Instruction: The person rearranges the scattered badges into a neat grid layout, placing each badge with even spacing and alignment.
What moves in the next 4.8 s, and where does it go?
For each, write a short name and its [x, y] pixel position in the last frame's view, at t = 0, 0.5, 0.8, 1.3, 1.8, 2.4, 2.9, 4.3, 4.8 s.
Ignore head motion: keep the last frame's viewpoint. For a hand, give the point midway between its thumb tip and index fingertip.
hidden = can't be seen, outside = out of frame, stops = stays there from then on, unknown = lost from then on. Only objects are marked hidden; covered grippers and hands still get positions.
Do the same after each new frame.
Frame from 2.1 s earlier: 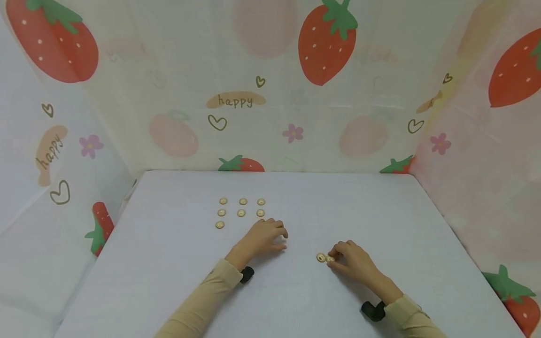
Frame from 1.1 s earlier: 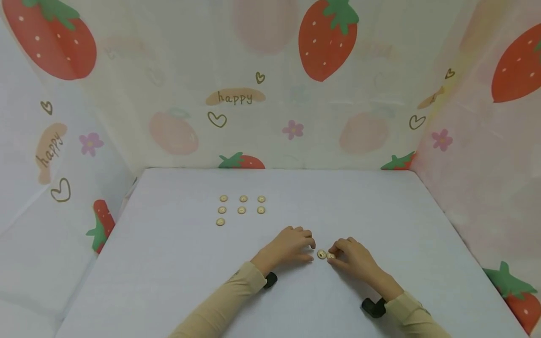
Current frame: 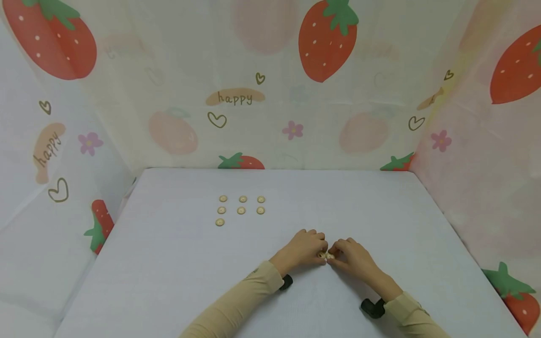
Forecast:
round gold badge: [323, 254] [323, 255] [322, 254] [315, 251] [303, 247] [289, 241] [276, 236] [245, 226] [242, 222]
left hand: [318, 251] [317, 251] [315, 249] [309, 247] [300, 242] [288, 237] [275, 233] [248, 226] [245, 221]

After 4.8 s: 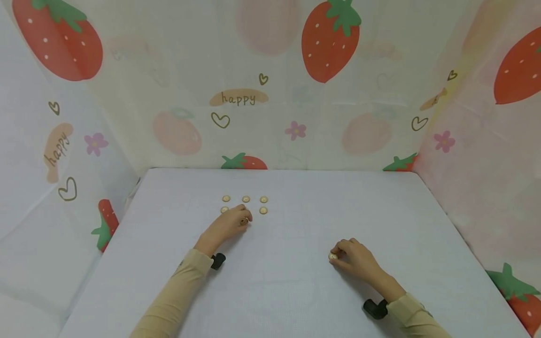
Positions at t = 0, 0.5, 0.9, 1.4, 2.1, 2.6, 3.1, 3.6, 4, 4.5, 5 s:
round gold badge: [333, 256] [333, 256] [333, 256] [333, 256] [333, 256] [333, 256] [329, 254] [318, 244] [305, 237] [291, 231] [278, 227]
right hand: [324, 252] [324, 252] [324, 251] [324, 252] [324, 252] [324, 251] [322, 249] [313, 239] [300, 232] [285, 227] [273, 223]

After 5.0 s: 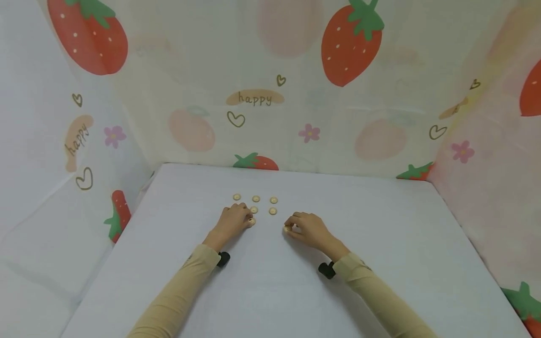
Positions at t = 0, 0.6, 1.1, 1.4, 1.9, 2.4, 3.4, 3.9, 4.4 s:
round gold badge: [287, 229] [277, 223] [273, 223] stops
right hand: [282, 225] [274, 220] stops

